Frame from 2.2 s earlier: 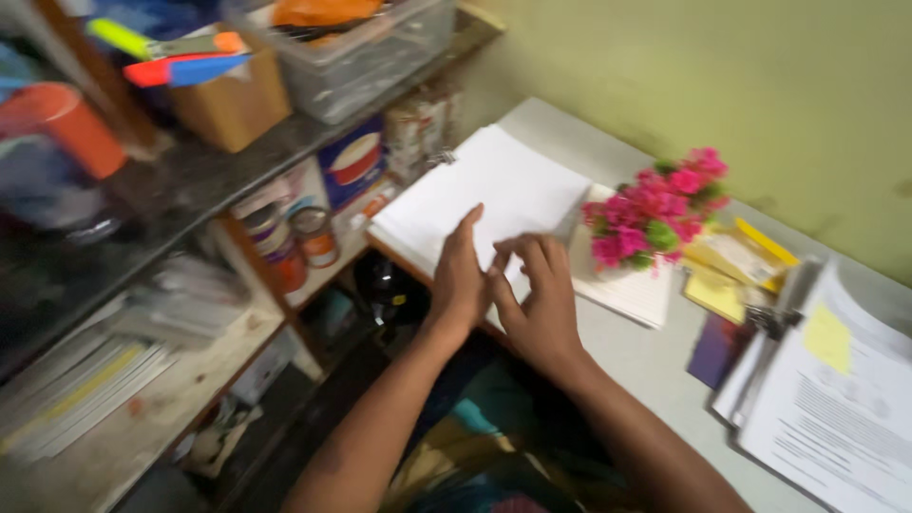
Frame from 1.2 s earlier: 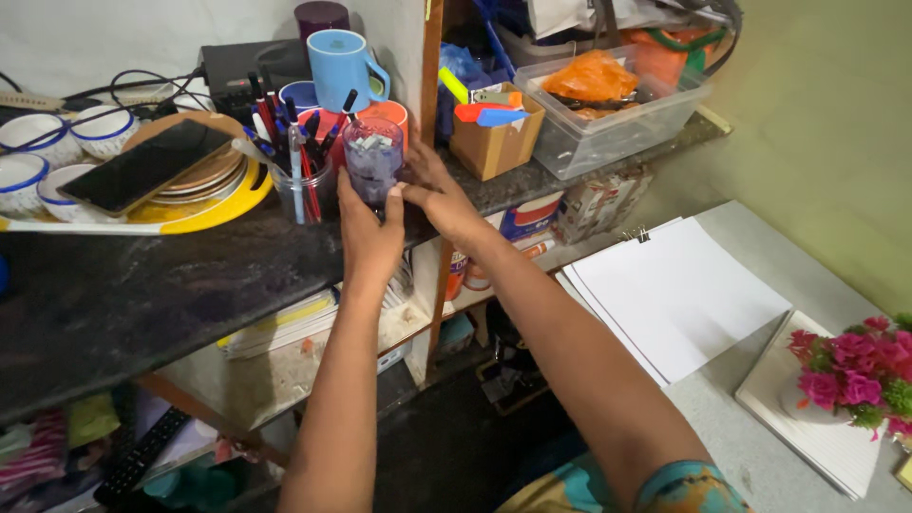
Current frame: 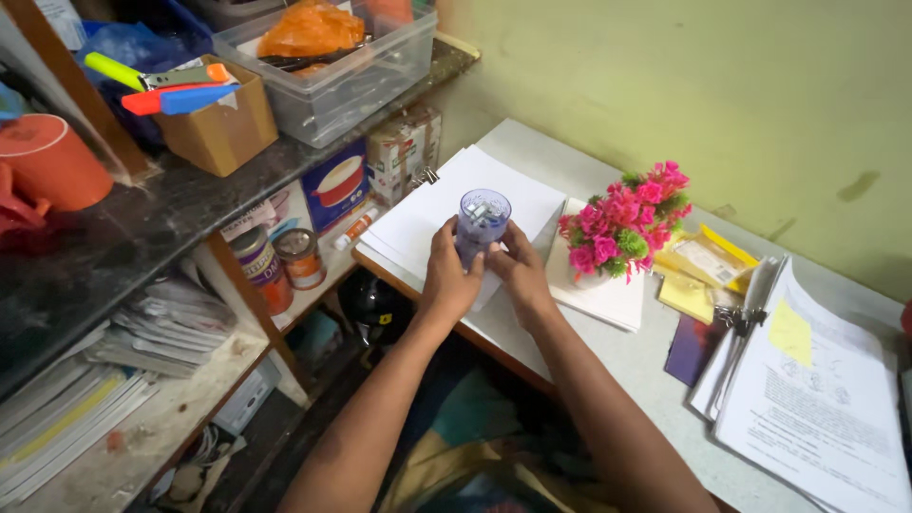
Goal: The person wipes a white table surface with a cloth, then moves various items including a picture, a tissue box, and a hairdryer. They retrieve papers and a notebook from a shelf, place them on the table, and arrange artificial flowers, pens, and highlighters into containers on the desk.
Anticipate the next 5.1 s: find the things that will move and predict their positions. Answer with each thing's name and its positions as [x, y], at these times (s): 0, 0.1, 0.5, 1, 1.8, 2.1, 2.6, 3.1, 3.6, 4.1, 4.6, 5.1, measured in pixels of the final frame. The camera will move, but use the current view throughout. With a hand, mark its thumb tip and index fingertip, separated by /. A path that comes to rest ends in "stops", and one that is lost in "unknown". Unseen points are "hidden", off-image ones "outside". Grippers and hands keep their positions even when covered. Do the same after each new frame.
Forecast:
clear pen jar: outside outside outside outside outside [113, 275] [474, 323] [625, 353] [630, 332] stops
bunch of pens: outside outside outside outside outside [79, 225] [484, 287] [644, 321] [654, 303] stops
bunch of highlighters: [168, 90] [168, 90] [168, 90] [168, 90] [168, 90] [168, 90] [168, 90] [168, 90] [168, 90] [168, 90] [168, 88] [184, 67]
left hand: [483, 254]/[453, 216] [484, 256]/[455, 217] [442, 259]/[399, 212] [160, 281]/[49, 258] [60, 271]/outside [174, 277]/[84, 250] [497, 341]/[457, 280] [639, 382]/[605, 310] [568, 327]/[551, 275] [311, 180]/[229, 122] [214, 143]/[129, 74] [185, 135]/[124, 47]
right hand: [492, 248]/[498, 218] [492, 248]/[499, 220] [468, 255]/[483, 224] [194, 274]/[173, 234] [55, 313]/[51, 218] [167, 313]/[172, 222] [494, 359]/[509, 303] [634, 393]/[659, 343] [578, 368]/[589, 366] [371, 194]/[377, 181] [218, 146]/[219, 92] [165, 100]/[179, 44]

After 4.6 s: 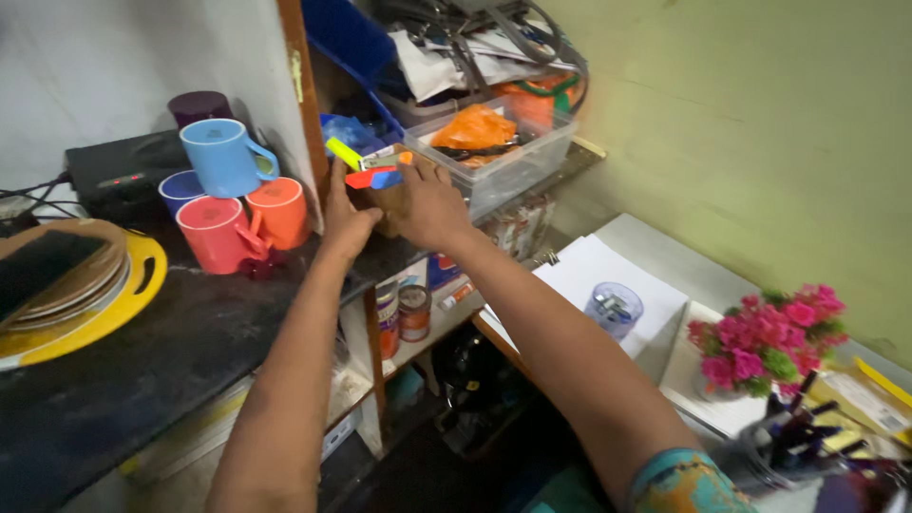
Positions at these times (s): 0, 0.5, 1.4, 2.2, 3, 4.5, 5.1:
bunch of highlighters: [368, 170] [382, 155] [484, 206] outside outside outside outside
small cardboard box of clips: [382, 200] [382, 200] [382, 200] [382, 200] [382, 200] [382, 200] [394, 183]
left hand: [382, 211]/[338, 155] [369, 205]/[345, 138] [421, 234]/[420, 196] [790, 413]/[816, 385] outside [463, 268]/[412, 222] [413, 242]/[359, 197]
right hand: [389, 215]/[400, 175] [363, 178]/[381, 139] [471, 191]/[469, 189] [803, 431]/outside outside [465, 255]/[480, 223] [390, 217]/[394, 183]

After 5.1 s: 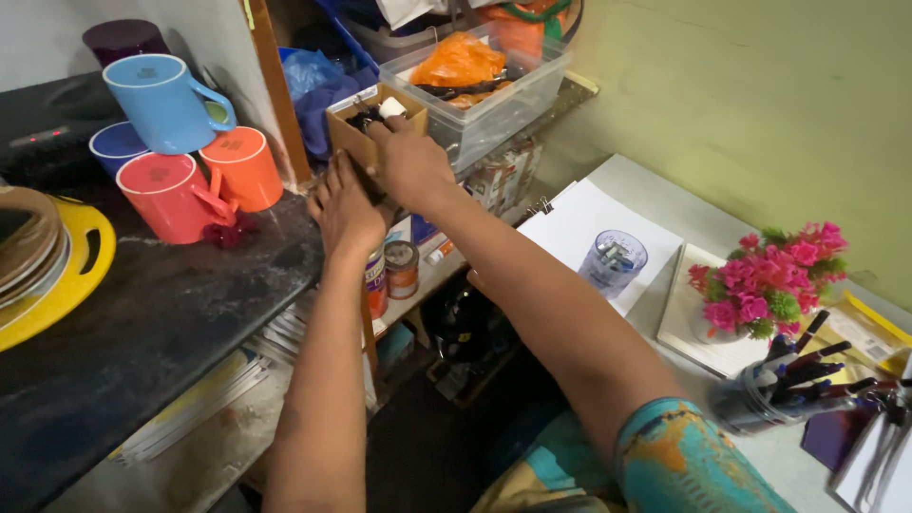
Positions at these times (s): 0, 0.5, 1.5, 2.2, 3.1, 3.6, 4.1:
small cardboard box of clips: [373, 131] [405, 158] [777, 219] [686, 147] [670, 158] [663, 157] [694, 174]
left hand: [398, 197]/[335, 149] [429, 211]/[345, 130] [784, 285]/[720, 184] [705, 170]/[680, 140] [676, 187]/[646, 138] [726, 159]/[715, 146] [705, 239]/[701, 222]
right hand: [371, 171]/[373, 132] [422, 211]/[422, 187] [827, 212]/[847, 144] [806, 188]/[810, 165] [812, 220]/[824, 183] [869, 249]/[875, 213] outside

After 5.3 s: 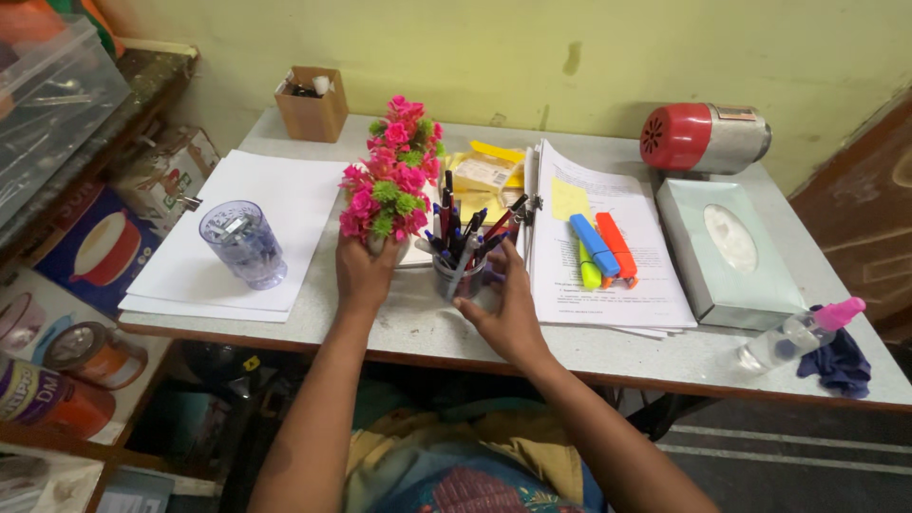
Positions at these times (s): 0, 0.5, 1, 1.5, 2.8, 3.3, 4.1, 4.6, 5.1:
pink artificial flowers in white pot: [380, 211] [339, 205] [426, 271] [644, 339] [551, 352] [543, 318] [655, 161] [635, 93] [616, 112]
navy blue cloth: [838, 362] [838, 362] [838, 362] outside [563, 444] [583, 408] [603, 292] [588, 285] [588, 285]
left hand: [399, 232]/[383, 219] [344, 223]/[351, 208] [456, 310]/[454, 287] [614, 372]/[620, 351] [523, 370]/[539, 343] [529, 344]/[541, 293] [643, 224]/[650, 212] [596, 270]/[573, 222] [589, 277]/[561, 225]
right hand: [456, 304]/[505, 238] [533, 305]/[542, 294] [868, 380]/outside outside [541, 373]/[517, 362] [559, 342]/[536, 336] [624, 232]/[637, 191] [602, 134]/[634, 111] [602, 133]/[627, 130]

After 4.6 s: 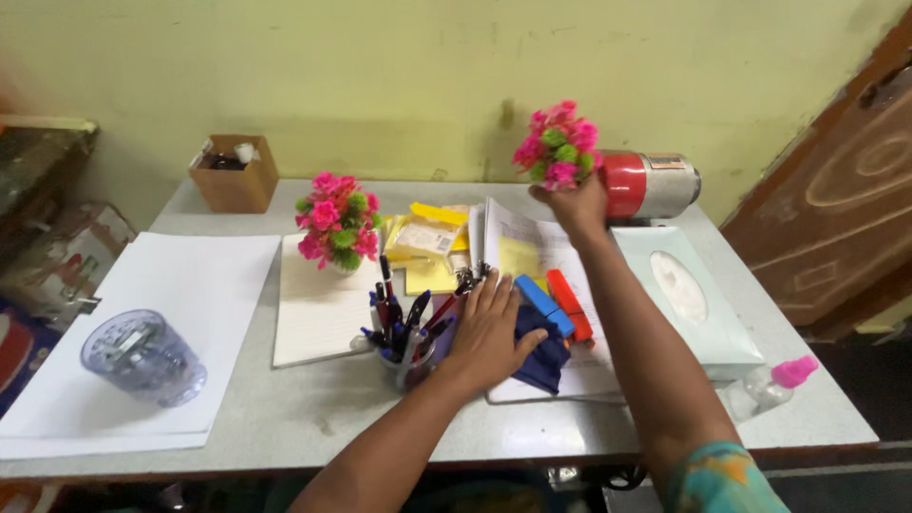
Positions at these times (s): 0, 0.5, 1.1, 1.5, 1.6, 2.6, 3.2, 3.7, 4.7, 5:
pink artificial flowers in white pot: [560, 152] [545, 164] [544, 168] [510, 185] [510, 185] [547, 166] [540, 158] [544, 167] [553, 166] [553, 166]
left hand: [542, 335]/[514, 284] [536, 343]/[502, 288] [538, 342]/[502, 286] [539, 346]/[504, 292] [540, 346]/[504, 293] [529, 304]/[486, 257] [528, 305]/[487, 260] [527, 305]/[487, 260] [519, 303]/[490, 262] [489, 318]/[495, 270]
right hand: [533, 190]/[562, 166] [535, 181]/[558, 177] [533, 186]/[551, 183] [531, 216]/[554, 181] [526, 212]/[546, 169] [542, 178]/[567, 147] [532, 173]/[533, 148] [518, 215]/[519, 202] [524, 224]/[530, 219] [533, 350]/[555, 333]

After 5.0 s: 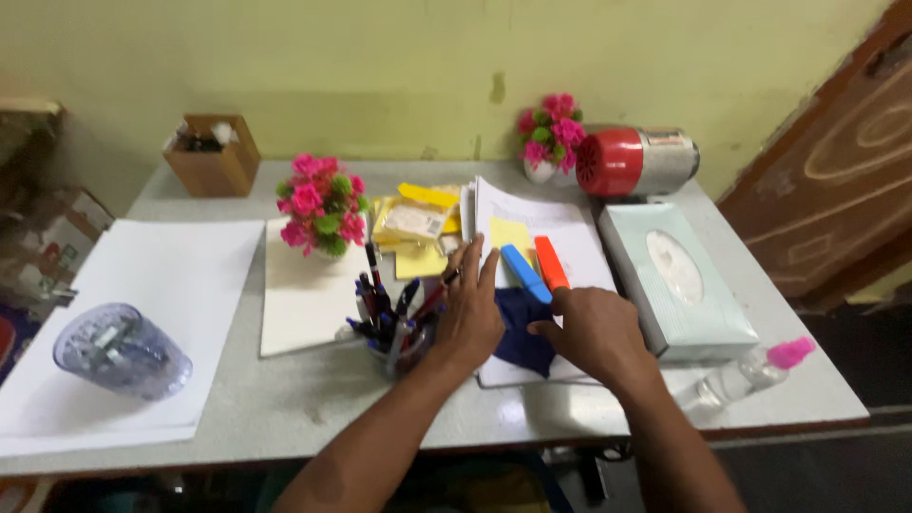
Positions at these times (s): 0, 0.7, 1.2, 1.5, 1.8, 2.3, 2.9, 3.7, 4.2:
clear pen jar: [400, 352] [400, 352] [400, 352] [400, 352] [401, 345] [405, 337] [377, 344] [331, 334] [344, 337]
bunch of pens: [395, 311] [395, 311] [395, 311] [395, 311] [398, 306] [427, 290] [455, 288] [406, 308] [417, 325]
navy blue cloth: [523, 331] [594, 354] [571, 363] [529, 363] [552, 387] stops
left hand: [488, 300]/[493, 251] [563, 336]/[548, 315] [540, 403]/[534, 356] [368, 375]/[353, 366] [358, 332]/[356, 300] [406, 344]/[391, 293] [377, 396]/[338, 326] [343, 373]/[294, 320] [359, 377]/[299, 326]
right hand: [533, 331]/[555, 313] [648, 281]/[641, 289] [633, 275]/[628, 280] [480, 339]/[533, 274] [392, 371]/[450, 256] [391, 319]/[416, 262] [450, 255]/[442, 247] [387, 293]/[410, 232] [447, 322]/[470, 285]

